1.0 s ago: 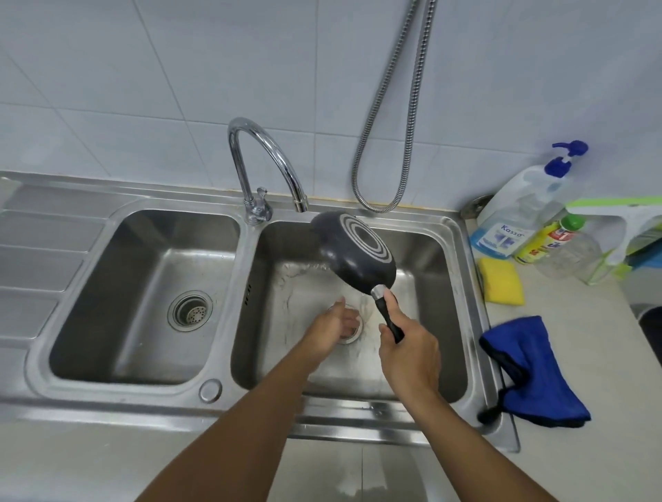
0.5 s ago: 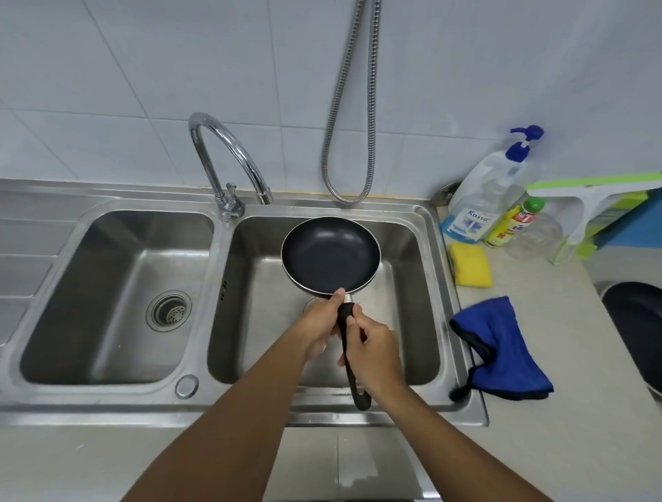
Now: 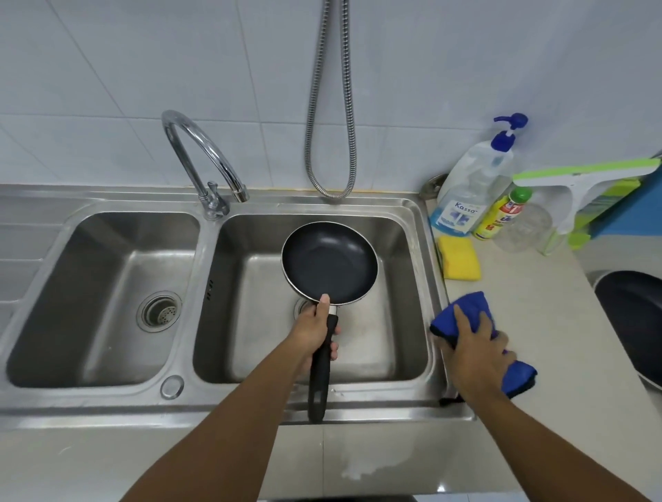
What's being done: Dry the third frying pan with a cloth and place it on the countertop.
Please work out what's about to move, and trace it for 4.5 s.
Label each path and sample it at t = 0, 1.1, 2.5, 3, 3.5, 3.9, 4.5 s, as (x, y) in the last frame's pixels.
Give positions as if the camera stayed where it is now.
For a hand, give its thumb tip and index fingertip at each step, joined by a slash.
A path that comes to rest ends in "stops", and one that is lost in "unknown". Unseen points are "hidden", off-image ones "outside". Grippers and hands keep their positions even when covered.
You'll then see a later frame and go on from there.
small black frying pan: (329, 264) (363, 253) (352, 228) (361, 230) (338, 224) (343, 240) (353, 236)
blue cloth with black trim: (479, 347) (340, 243) (352, 267) (360, 291) (345, 280) (380, 276) (353, 228)
left hand: (326, 294)/(332, 316) (347, 303)/(344, 312) (328, 292)/(329, 288) (329, 301)/(332, 287) (314, 308)/(320, 289) (313, 322)/(318, 302) (322, 319)/(329, 296)
right hand: (437, 344)/(461, 312) (343, 270)/(327, 245) (352, 282)/(334, 270) (352, 271)/(333, 262) (350, 283)/(315, 269) (398, 248)/(373, 231) (355, 212)/(335, 190)

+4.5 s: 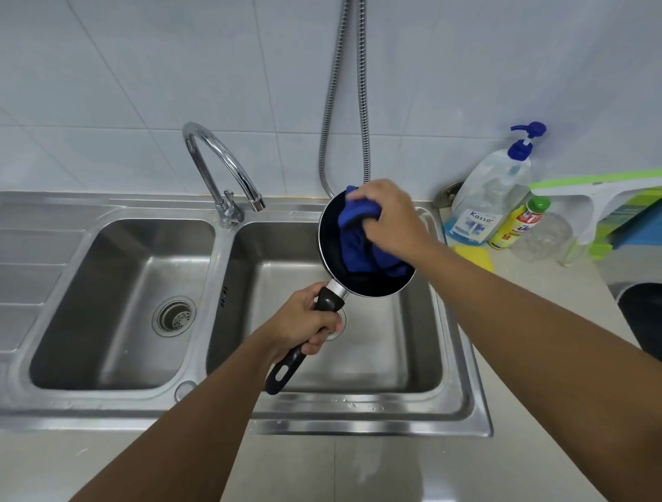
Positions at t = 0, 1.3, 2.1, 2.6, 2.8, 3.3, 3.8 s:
small black frying pan: (367, 245) (398, 272) (421, 264) (454, 258) (493, 269) (586, 323) (614, 337)
blue cloth with black trim: (367, 238) (394, 279) (478, 358) (511, 364) stops
left hand: (335, 329)/(342, 305) (361, 356)/(365, 330) (416, 318)/(412, 327) (468, 308)/(470, 315) (505, 327)/(506, 333) (521, 327)/(521, 321) (534, 338)/(542, 347)
right hand: (369, 222)/(349, 199) (395, 301)/(390, 263) (482, 355)/(483, 334) (498, 366)/(487, 364) (526, 376)/(506, 377) (631, 452)/(611, 439) outside/(629, 437)

